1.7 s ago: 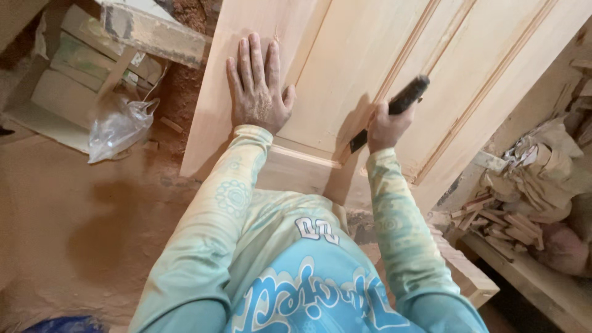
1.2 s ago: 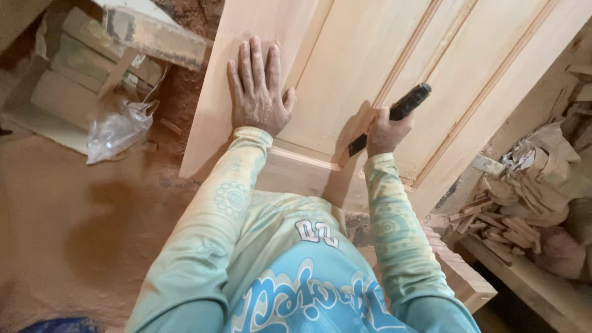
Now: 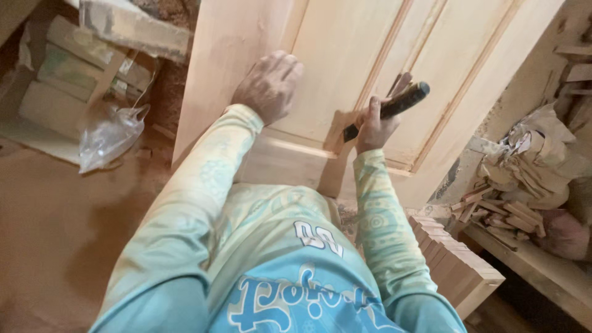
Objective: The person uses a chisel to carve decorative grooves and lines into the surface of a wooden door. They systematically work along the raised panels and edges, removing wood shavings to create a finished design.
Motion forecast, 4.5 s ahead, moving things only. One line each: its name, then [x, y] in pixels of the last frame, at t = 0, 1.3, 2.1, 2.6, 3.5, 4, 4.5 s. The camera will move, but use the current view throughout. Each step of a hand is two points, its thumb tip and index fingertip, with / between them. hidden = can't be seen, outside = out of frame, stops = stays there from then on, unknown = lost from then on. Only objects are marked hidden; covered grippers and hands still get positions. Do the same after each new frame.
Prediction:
black-handled chisel: [388, 109] [381, 112] [398, 90] [381, 101] [379, 103] [373, 112] [372, 121]
left hand: [289, 82]/[297, 61] [287, 74]/[291, 50] stops
right hand: [375, 97]/[377, 104] [363, 103]/[359, 113] [378, 80]/[376, 94] [361, 93]/[359, 108] [362, 97]/[358, 109] [356, 102]/[352, 116] [355, 110]/[351, 122]

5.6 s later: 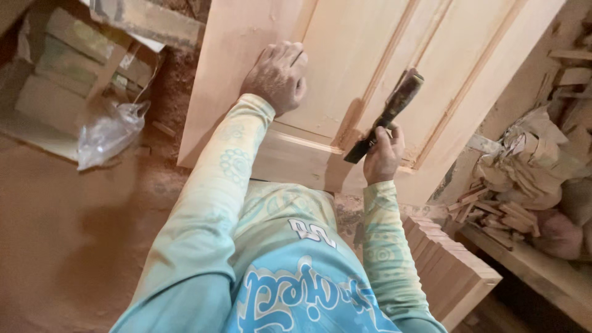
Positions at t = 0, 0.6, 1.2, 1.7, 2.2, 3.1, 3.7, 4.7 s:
black-handled chisel: [387, 116] [339, 142] [352, 138] [350, 135] [361, 131] [367, 131] [363, 135] [456, 131]
folded reddish-brown sandpaper: [399, 85] [399, 85] [399, 85] [399, 85] [399, 85] [399, 85] [399, 85] [406, 96]
left hand: [299, 80]/[302, 60] [300, 137]/[311, 115] [294, 140]/[298, 120] [296, 141]/[298, 121] [299, 139]/[303, 119] [299, 133]/[314, 116] [298, 141]/[306, 120] [253, 69]/[255, 44]
right hand: [383, 129]/[382, 127] [313, 146]/[320, 137] [313, 144]/[322, 131] [313, 142]/[320, 128] [316, 140]/[323, 125] [318, 135]/[326, 121] [325, 138]/[331, 127] [400, 102]/[404, 107]

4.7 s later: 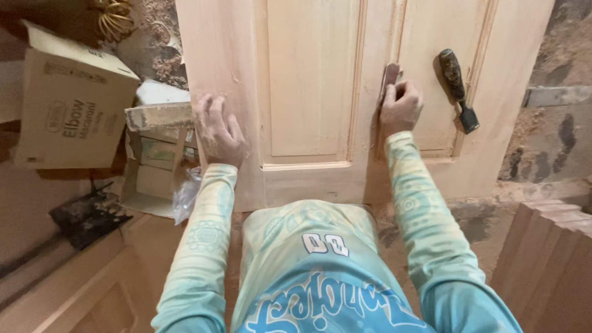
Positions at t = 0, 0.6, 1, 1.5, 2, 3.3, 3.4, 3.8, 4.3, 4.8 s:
folded reddish-brown sandpaper: [391, 78] [349, 144] [351, 136] [362, 98] [358, 108] [276, 170] [286, 166] [288, 156] [319, 157] [342, 150]
left hand: [231, 118]/[223, 100] [231, 118]/[220, 99] [231, 115]/[221, 96] [232, 112]/[222, 92] [233, 111]/[223, 91] [235, 118]/[222, 97] [236, 120]/[222, 94] [239, 125]/[223, 96] stops
right hand: [388, 85]/[396, 88] [354, 143]/[358, 141] [348, 131]/[363, 131] [358, 105]/[373, 100] [354, 126]/[366, 127] [299, 181]/[287, 170] [307, 179]/[291, 167] [304, 170]/[289, 157] [317, 164]/[306, 151] [346, 163]/[341, 150]

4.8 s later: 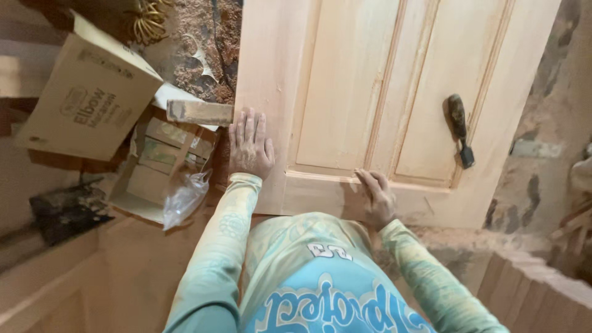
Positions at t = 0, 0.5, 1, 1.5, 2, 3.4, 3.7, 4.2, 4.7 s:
folded reddish-brown sandpaper: [361, 174] [329, 178] [320, 171] [379, 133] [383, 70] [326, 83] outside outside [321, 142]
left hand: [268, 143]/[260, 116] [269, 149]/[260, 124] [272, 145]/[264, 119] [286, 133]/[280, 106] [313, 74]/[304, 41] [306, 69]/[302, 49] [305, 67]/[300, 46] [305, 66]/[300, 46] [297, 64]/[294, 42]
right hand: [360, 188]/[356, 175] [330, 178]/[331, 172] [316, 174]/[316, 171] [381, 135]/[383, 132] [382, 70]/[383, 69] [325, 78]/[326, 88] outside outside [317, 144]/[319, 143]

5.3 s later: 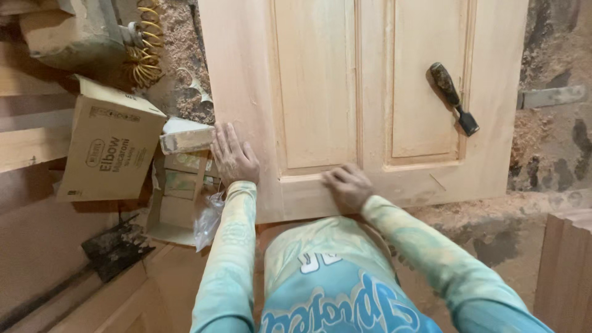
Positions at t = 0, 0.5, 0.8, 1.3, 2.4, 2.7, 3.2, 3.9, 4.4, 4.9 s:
folded reddish-brown sandpaper: [327, 178] [332, 176] [289, 155] [275, 111] outside [266, 35] [268, 31] outside [274, 110] [271, 93]
left hand: [247, 145]/[228, 125] [248, 143]/[228, 121] [246, 137]/[226, 115] [245, 134]/[225, 112] [230, 26]/outside [228, 22]/outside [229, 25]/[198, 2] [227, 24]/outside stops
right hand: [323, 187]/[319, 184] [335, 177]/[330, 172] [292, 156]/[295, 158] [278, 113]/[278, 113] outside [267, 30]/[267, 30] [268, 19]/[267, 18] outside [275, 110]/[276, 109] [273, 93]/[275, 91]

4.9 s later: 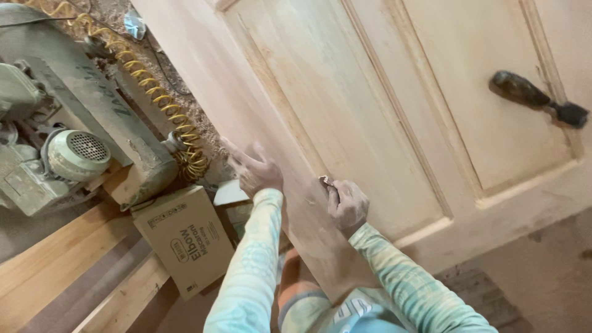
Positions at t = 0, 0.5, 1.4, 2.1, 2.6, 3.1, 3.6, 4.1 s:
folded reddish-brown sandpaper: [327, 185] [244, 22] [337, 201] [335, 204] [350, 217] [320, 186] [308, 183] [296, 164]
left hand: [255, 145]/[217, 139] [261, 140]/[223, 133] [259, 140]/[221, 136] [258, 144]/[221, 139] [256, 146]/[215, 141] [250, 146]/[216, 141] [234, 141]/[201, 135] [244, 146]/[204, 139]
right hand: [330, 184]/[330, 181] [250, 31]/[247, 27] [342, 202]/[339, 196] [328, 204]/[329, 186] [347, 217]/[345, 202] [329, 199]/[328, 184] [307, 201]/[313, 185] [296, 173]/[293, 159]

